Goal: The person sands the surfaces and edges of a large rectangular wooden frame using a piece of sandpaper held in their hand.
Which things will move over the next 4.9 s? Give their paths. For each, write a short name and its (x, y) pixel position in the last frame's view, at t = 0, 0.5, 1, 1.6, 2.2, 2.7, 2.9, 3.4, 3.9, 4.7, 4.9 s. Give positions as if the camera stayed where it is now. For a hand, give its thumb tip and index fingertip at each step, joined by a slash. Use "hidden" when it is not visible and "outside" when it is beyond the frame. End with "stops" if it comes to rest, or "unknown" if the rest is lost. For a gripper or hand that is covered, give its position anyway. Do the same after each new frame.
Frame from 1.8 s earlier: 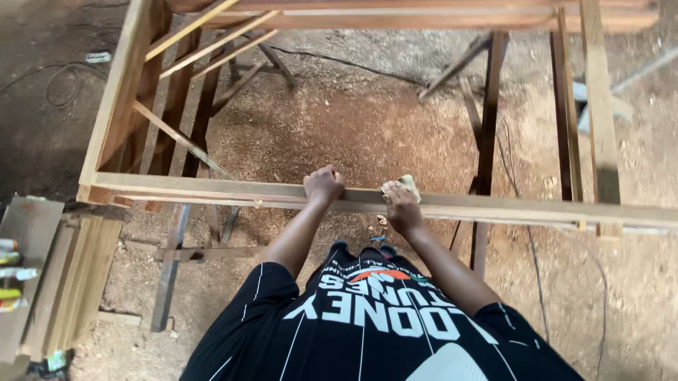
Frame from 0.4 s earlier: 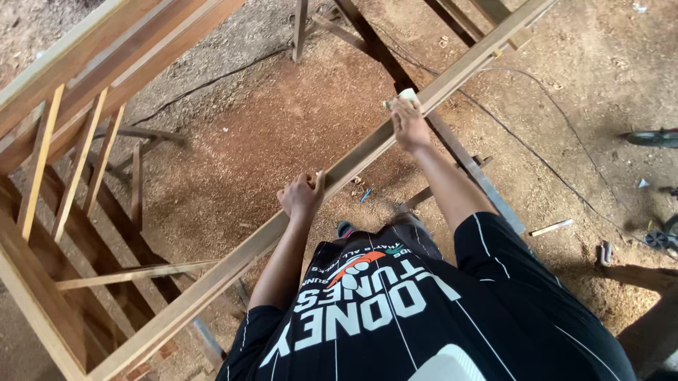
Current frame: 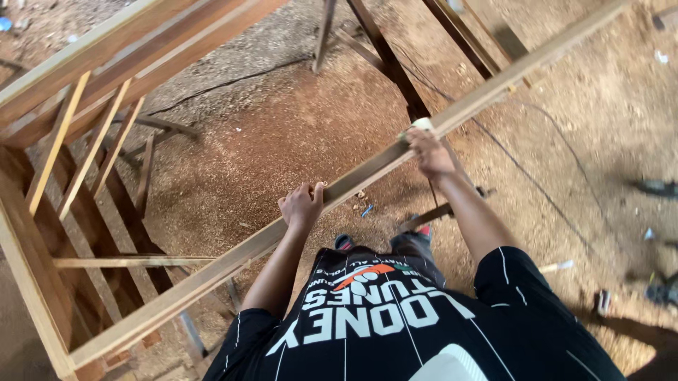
folded pale green sandpaper: (420, 128) (423, 132) (449, 110) (479, 95) (481, 88) (470, 101) (495, 79) (520, 64) (534, 61) (521, 66) (533, 54)
left hand: (318, 184)/(310, 194) (357, 171)/(354, 170) (344, 158)/(337, 160) (353, 157)/(341, 161) (354, 156)/(343, 159) (351, 156)/(343, 158) (354, 156)/(347, 160) (351, 156)/(349, 164) (386, 137)/(373, 131) (447, 93)/(441, 96) (449, 90)/(441, 93)
right hand: (418, 147)/(404, 141) (422, 147)/(414, 145) (452, 131)/(446, 141) (474, 111)/(460, 110) (473, 103)/(468, 108) (467, 114)/(456, 115) (486, 86)/(477, 89) (511, 76)/(504, 68) (517, 66)/(514, 58) (514, 83)/(503, 75) (531, 68)/(520, 70)

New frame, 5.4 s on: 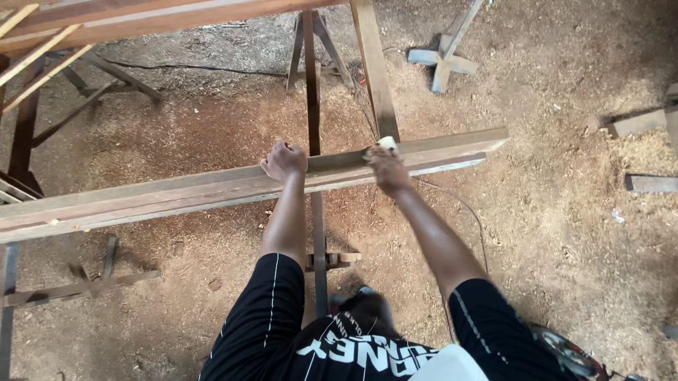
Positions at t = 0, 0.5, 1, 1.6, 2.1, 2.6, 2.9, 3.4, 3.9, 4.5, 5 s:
folded pale green sandpaper: (385, 146) (387, 145) (383, 146) (391, 144) (409, 143) (441, 135) (474, 132) (486, 129) (494, 130) (502, 124) (575, 37)
left hand: (290, 148)/(288, 148) (292, 146)/(285, 145) (287, 148)/(285, 147) (288, 151)/(288, 152) (369, 129)/(359, 121) (427, 122)/(418, 117) (433, 123)/(423, 118) (433, 128)/(428, 127) (440, 124)/(433, 129) (443, 123)/(434, 125) (498, 50)/(483, 48)
right hand: (376, 160)/(371, 155) (379, 160)/(372, 150) (380, 157)/(376, 154) (393, 156)/(384, 147) (409, 153)/(402, 148) (442, 150)/(430, 145) (484, 150)/(471, 145) (494, 146)/(480, 143) (501, 146)/(488, 143) (512, 120)/(499, 124) (581, 25)/(563, 40)

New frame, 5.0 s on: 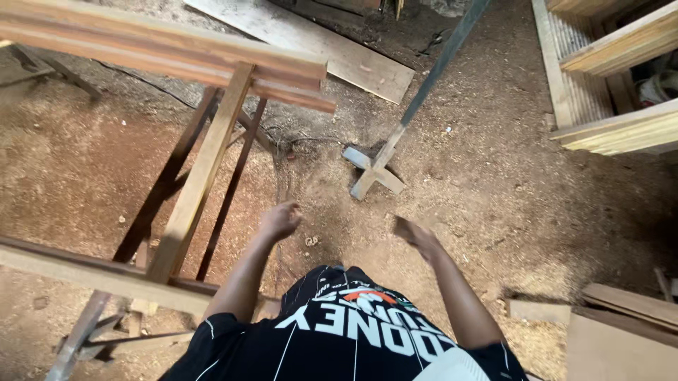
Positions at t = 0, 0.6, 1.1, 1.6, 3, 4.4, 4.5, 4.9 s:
folded pale green sandpaper: (404, 228) (397, 180) (357, 72) (300, 56) (252, 35) (257, 25) (239, 30) (250, 33)
left hand: (303, 216)/(298, 205) (340, 182)/(336, 176) (332, 126)/(325, 122) (305, 78)/(285, 82) (303, 54)/(292, 71) (311, 74)/(292, 87) (310, 73)/(294, 89) (299, 74)/(296, 89)
right hand: (406, 220)/(398, 223) (400, 179)/(396, 179) (362, 73)/(358, 81) (316, 65)/(311, 64) (269, 35)/(266, 44) (258, 25)/(263, 29) (249, 28)/(247, 33) (262, 28)/(261, 32)

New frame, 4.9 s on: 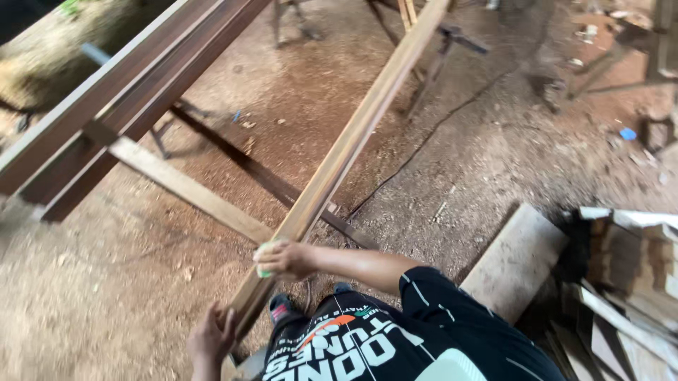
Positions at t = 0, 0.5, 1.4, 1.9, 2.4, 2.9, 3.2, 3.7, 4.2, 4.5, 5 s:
folded pale green sandpaper: (266, 258) (244, 287) (219, 310) (222, 302) (244, 278) (275, 232) (254, 270) (259, 263) (271, 239) (296, 199) (304, 187)
left hand: (231, 310)/(218, 300) (202, 316)/(206, 317) (191, 324)/(198, 313) (197, 322)/(205, 312) (207, 321)/(205, 316) (233, 301)/(231, 305) (239, 299)/(231, 307) (238, 291)/(223, 285) (256, 269)/(251, 274) stops
right hand: (270, 275)/(263, 273) (253, 292)/(242, 288) (219, 323)/(207, 320) (213, 322)/(208, 317) (238, 300)/(235, 293) (264, 243)/(267, 251) (249, 280)/(249, 281) (256, 277)/(251, 273) (268, 253)/(264, 249) (287, 209)/(287, 205) (299, 188)/(299, 196)

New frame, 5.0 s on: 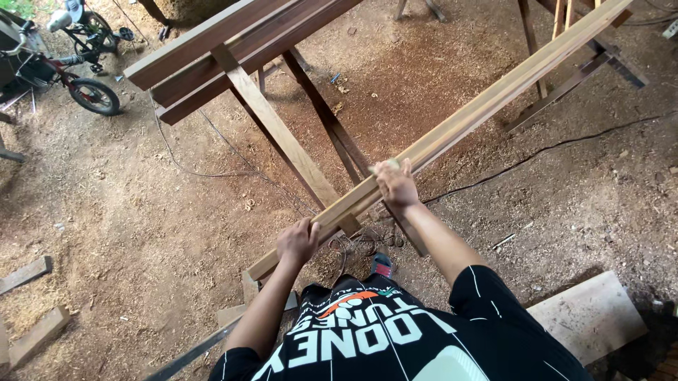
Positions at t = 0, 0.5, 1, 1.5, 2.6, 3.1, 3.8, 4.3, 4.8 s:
folded pale green sandpaper: (388, 166) (402, 162) (396, 166) (375, 178) (360, 198) (362, 193) (411, 152) (430, 142) (438, 132)
left hand: (316, 223)/(310, 224) (317, 223)/(310, 227) (319, 224)/(308, 224) (319, 222)/(307, 231) (319, 227)/(308, 233) (321, 225)/(309, 227) (352, 198)/(336, 186) (375, 172)/(366, 180) (375, 170)/(364, 182)
right hand: (383, 165)/(380, 172) (396, 163)/(391, 172) (392, 167)/(387, 161) (369, 183)/(363, 182) (360, 200)/(355, 203) (361, 194)/(357, 196) (405, 152)/(398, 163) (425, 145)/(416, 151) (440, 126)/(436, 135)

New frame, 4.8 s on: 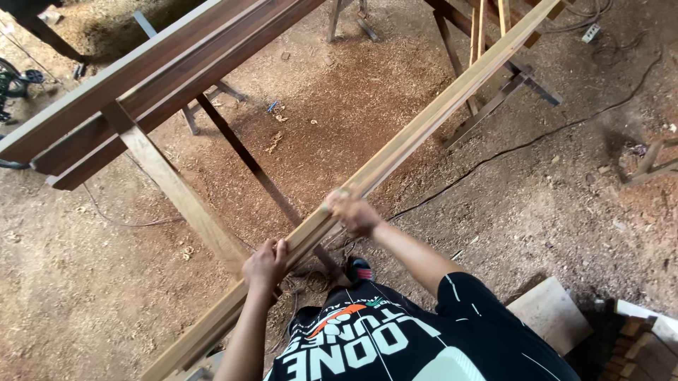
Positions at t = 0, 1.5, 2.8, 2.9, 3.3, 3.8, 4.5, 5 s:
folded pale green sandpaper: (336, 200) (343, 188) (356, 185) (379, 159) (371, 171) (386, 150) (399, 142) (392, 143)
left hand: (281, 240)/(274, 249) (279, 242)/(270, 253) (278, 241)/(270, 247) (271, 242)/(265, 247) (323, 191)/(320, 191) (349, 171)/(339, 185) (352, 171)/(342, 186) (362, 177)/(345, 176)
right hand: (337, 194)/(335, 204) (337, 200)/(329, 191) (356, 189)/(352, 183) (371, 171)/(369, 163) (374, 176)/(365, 175) (387, 158)/(380, 155) (401, 145)/(390, 137) (392, 147)/(389, 149)

